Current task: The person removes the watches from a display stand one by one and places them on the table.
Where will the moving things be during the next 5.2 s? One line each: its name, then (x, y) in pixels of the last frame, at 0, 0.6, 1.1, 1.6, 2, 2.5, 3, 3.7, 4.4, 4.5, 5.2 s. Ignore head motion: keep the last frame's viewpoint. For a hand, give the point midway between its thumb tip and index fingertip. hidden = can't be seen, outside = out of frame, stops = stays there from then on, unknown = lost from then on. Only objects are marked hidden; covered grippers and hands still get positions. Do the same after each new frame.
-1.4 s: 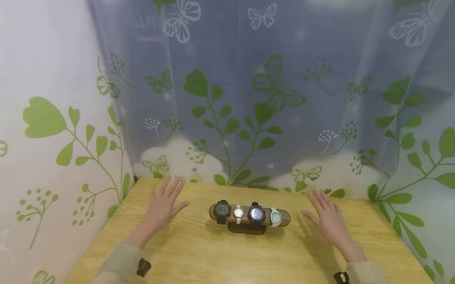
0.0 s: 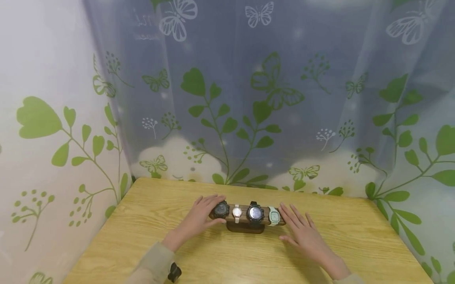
black digital watch with dark face: (221, 210) (217, 209) (206, 209) (189, 205) (180, 205) (177, 212) stops
left hand: (225, 206) (221, 206) (211, 206) (194, 202) (185, 202) (182, 209) (187, 211) (190, 205) (201, 200) (206, 200) (238, 206)

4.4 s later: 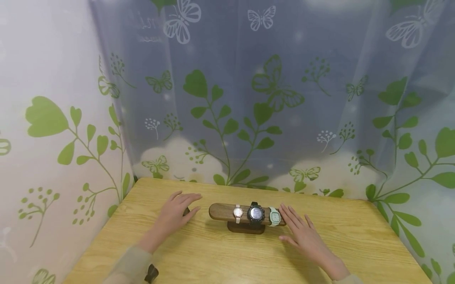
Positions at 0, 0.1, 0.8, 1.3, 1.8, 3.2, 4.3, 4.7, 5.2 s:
slim watch with round white face: (238, 213) (238, 213) (238, 213) (238, 212) (236, 212) (214, 211) (174, 201) (159, 201) (148, 209)
left hand: (202, 200) (207, 200) (239, 206) (243, 209) (241, 210) (218, 208) (182, 197) (167, 198) (156, 206)

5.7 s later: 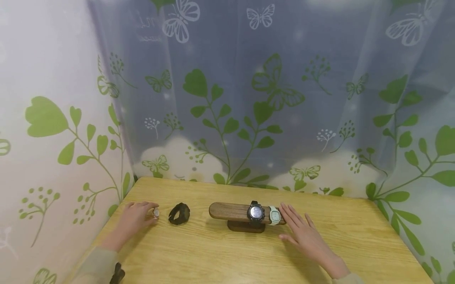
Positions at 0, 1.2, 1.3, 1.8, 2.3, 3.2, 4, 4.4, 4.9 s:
left hand: (162, 210) (165, 210) (165, 210) (163, 205) (175, 194) (225, 206) (233, 214) stops

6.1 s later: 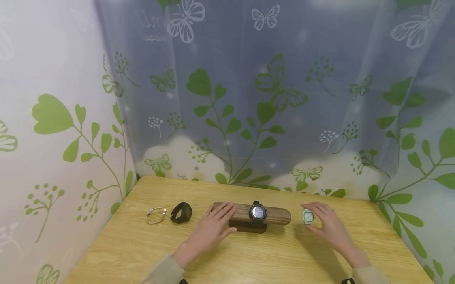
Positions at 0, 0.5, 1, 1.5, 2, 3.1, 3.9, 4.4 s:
mint green digital watch: (308, 216) (321, 218) (317, 226) (311, 229) (311, 229) (320, 231) stops
right hand: (299, 211) (312, 214) (309, 224) (305, 227) (304, 227) (289, 210) (258, 208) (254, 209)

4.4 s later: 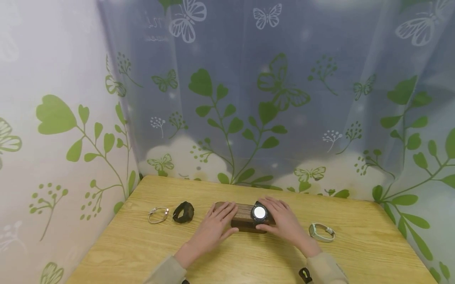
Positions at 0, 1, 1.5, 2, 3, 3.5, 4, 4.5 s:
chunky black watch with shiny face: (260, 212) (268, 213) (278, 214) (287, 215) (322, 215) (348, 220) (359, 228) (354, 235)
right hand: (256, 210) (264, 210) (273, 211) (281, 212) (313, 213) (338, 217) (350, 226) (345, 229)

